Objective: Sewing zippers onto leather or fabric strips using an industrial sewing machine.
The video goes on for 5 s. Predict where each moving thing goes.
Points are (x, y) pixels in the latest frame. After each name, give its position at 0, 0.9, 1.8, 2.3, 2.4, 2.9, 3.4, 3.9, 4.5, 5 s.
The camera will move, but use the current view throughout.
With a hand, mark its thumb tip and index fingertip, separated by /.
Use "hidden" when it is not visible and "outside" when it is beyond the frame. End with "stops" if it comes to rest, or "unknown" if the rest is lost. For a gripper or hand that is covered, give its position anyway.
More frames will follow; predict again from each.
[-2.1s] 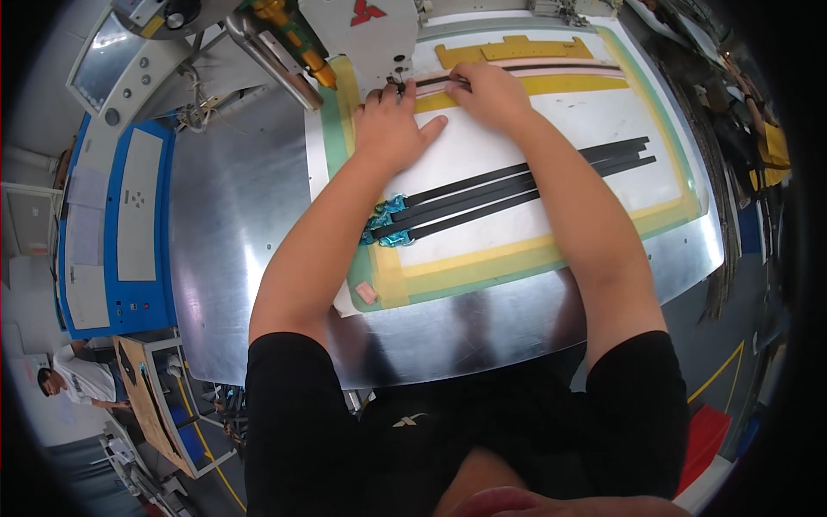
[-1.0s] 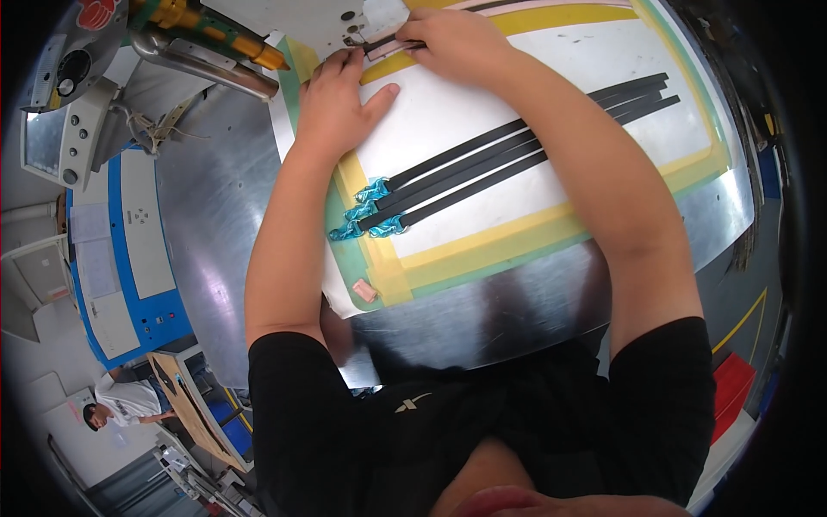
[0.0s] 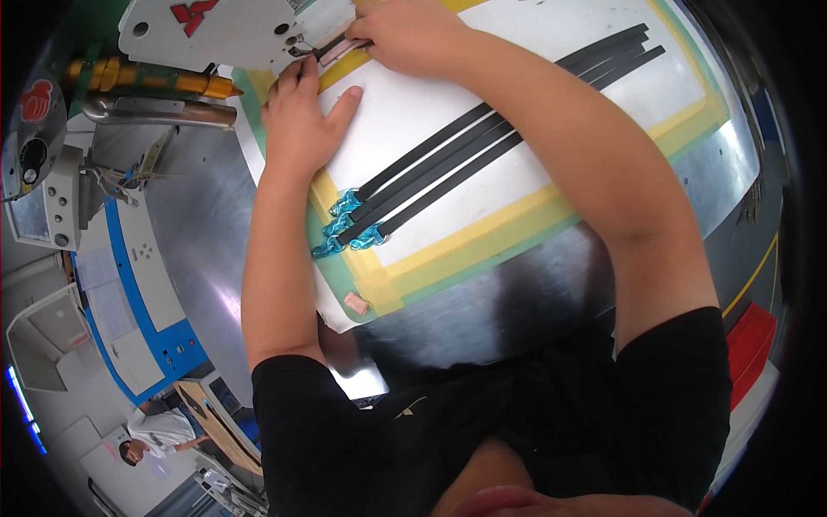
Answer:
black strap with blue-wrapped clasp: (331, 45) outside outside outside outside outside (402, 7) (399, 8) (391, 15) (367, 28)
white template board with taped edges: (465, 110) (458, 109) (468, 90) (478, 80) (479, 79) (472, 80) (467, 86) (461, 88) (451, 98) (439, 102)
left hand: (351, 91)/(309, 59) (350, 77)/(311, 50) (345, 84)/(326, 51) (363, 66)/(334, 43) (363, 66)/(332, 45) (374, 63)/(345, 42) (388, 55)/(356, 31) (386, 48)/(357, 31) (416, 44)/(376, 25) (418, 43)/(374, 26)
right hand: (371, 43)/(360, 41) (378, 34)/(366, 34) (414, 11)/(393, 11) (402, 18)/(390, 21) (417, 10)/(402, 11) outside (435, 7)/(416, 7) outside outside (450, 4)/(425, 5)

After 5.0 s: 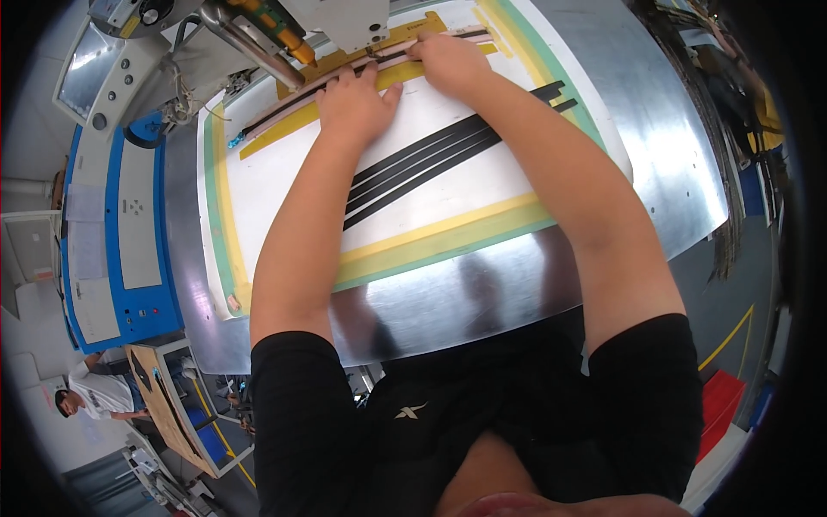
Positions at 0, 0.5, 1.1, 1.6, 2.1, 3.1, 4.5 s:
black strap with blue-wrapped clasp: (362, 67) (323, 84) (318, 89) (296, 96) (298, 98) (312, 92) (338, 221)
white template board with taped edges: (404, 136) (385, 142) (377, 155) (357, 161) (352, 165) (355, 167) (336, 164)
left hand: (396, 86)/(368, 66) (386, 89)/(358, 71) (409, 87)/(377, 64) (411, 84)/(371, 60) (419, 89)/(383, 60) (222, 148)/(206, 156) (247, 319)/(252, 340)
right hand: (430, 57)/(412, 55) (477, 43)/(457, 39) (463, 48)/(442, 43) (446, 47)/(424, 44) (441, 56)/(420, 51) (436, 70)/(427, 64) (401, 78)/(392, 72)

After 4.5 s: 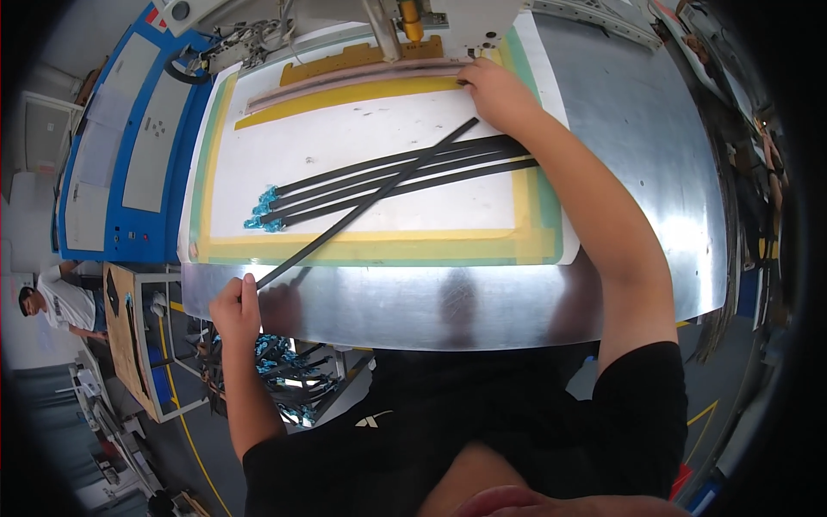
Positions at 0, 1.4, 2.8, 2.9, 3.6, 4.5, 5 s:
black strap with blue-wrapped clasp: (394, 169) (382, 136) (487, 139) (493, 138) (523, 115) (585, 95) (576, 92)
bunch of black straps with blue clasps: (407, 174) (407, 174) (561, 211) (561, 211) (571, 197) stops
white template board with taped edges: (375, 149) (380, 131) (505, 174) (507, 175) (541, 160) stops
plain black strip: hidden (756, 382) hidden hidden (634, 126) hidden hidden
left hand: (246, 274)/(244, 297) (262, 178)/(260, 166) (366, 173)/(360, 160) (376, 167)/(372, 152) (488, 126)/(480, 111) (452, 94)/(472, 81) (445, 97)/(471, 81)

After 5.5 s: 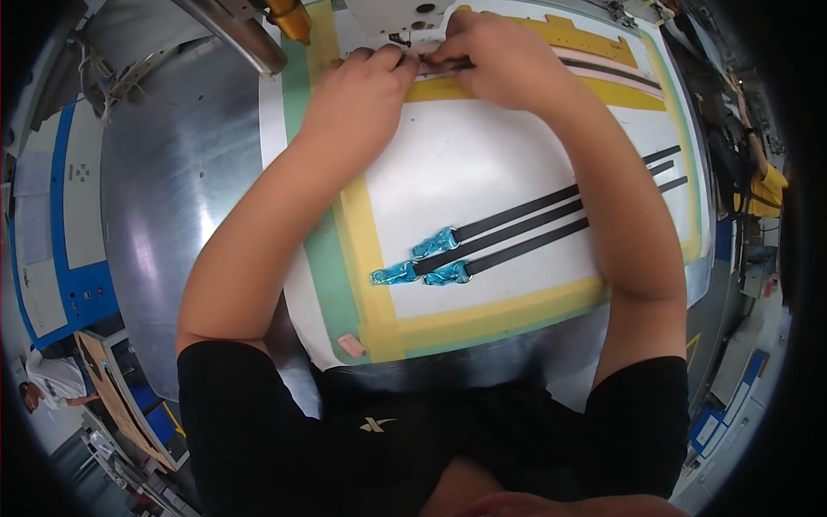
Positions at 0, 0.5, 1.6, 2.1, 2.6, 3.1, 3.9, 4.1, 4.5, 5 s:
black strap with blue-wrapped clasp: (558, 61) (462, 49) (537, 58) (529, 49) (537, 55) stops
white template board with taped edges: (498, 171) (498, 171) (498, 171) (498, 171) (501, 171) (513, 171) (518, 173) (518, 172) (524, 174) (513, 174)
left hand: (378, 87)/(409, 57) (371, 78)/(405, 47) (394, 80)/(407, 57) (405, 98)/(398, 62) stops
right hand: (454, 65)/(442, 52) (479, 47)/(500, 23) (654, 84)/(676, 87) (472, 59)/(488, 52) (465, 71)/(445, 57) (467, 70)/(443, 60) (465, 70)/(442, 61) stops

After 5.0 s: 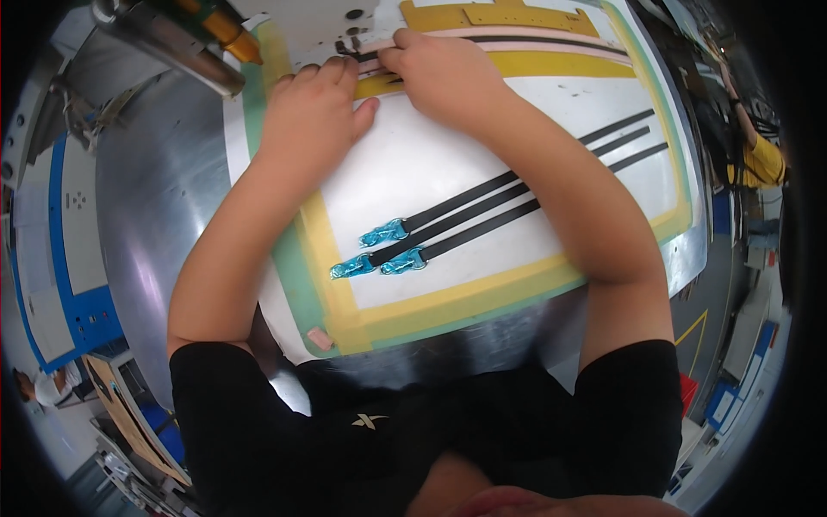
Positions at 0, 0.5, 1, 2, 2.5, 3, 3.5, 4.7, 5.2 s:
black strap with blue-wrapped clasp: (488, 39) (511, 38) (508, 40) (459, 40) (440, 41) (432, 40) (425, 38) (411, 38) (376, 48)
left hand: (366, 102)/(349, 64) (375, 96)/(357, 66) (376, 93)/(360, 61) (400, 89)/(376, 55) (421, 83)/(392, 46) (423, 81)/(400, 45) (430, 78)/(411, 42) (449, 71)/(433, 38) (470, 73)/(446, 38)
right hand: (410, 71)/(391, 63) (454, 58)/(426, 46) (456, 60)/(431, 47) (491, 55)/(467, 43) (473, 56)/(446, 47) (499, 52)/(472, 41) (480, 50)/(452, 41) (563, 51)/(532, 39) (547, 51)/(521, 40)

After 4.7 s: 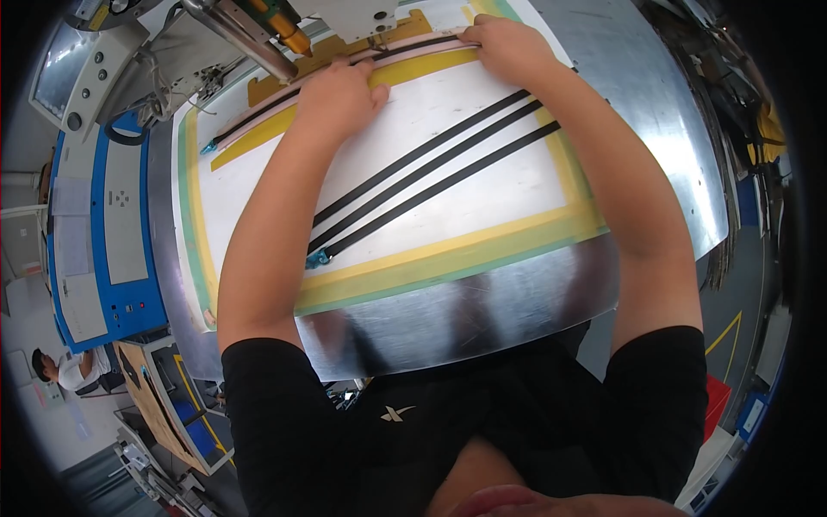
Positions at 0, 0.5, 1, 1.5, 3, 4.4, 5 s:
black strap with blue-wrapped clasp: (349, 65) (322, 79) (326, 78) (335, 77) (329, 79) (330, 81) (384, 68)
bunch of black straps with blue clasps: (433, 167) (433, 167) (433, 167) (433, 167) (433, 167) (433, 167) (459, 173)
white template board with taped edges: (392, 155) (391, 154) (393, 156) (399, 157) (371, 164) (360, 166) (389, 161)
left hand: (381, 86)/(370, 60) (399, 83)/(382, 58) (425, 82)/(401, 53) (454, 82)/(427, 46) (271, 141)/(242, 124) (275, 140)/(250, 122) (316, 138)/(300, 108)
right hand: (492, 42)/(465, 38) (476, 47)/(454, 42) (468, 56)/(447, 48) (472, 59)/(455, 51) (465, 48)/(459, 31) (467, 51)/(467, 42) (452, 199)/(442, 168)

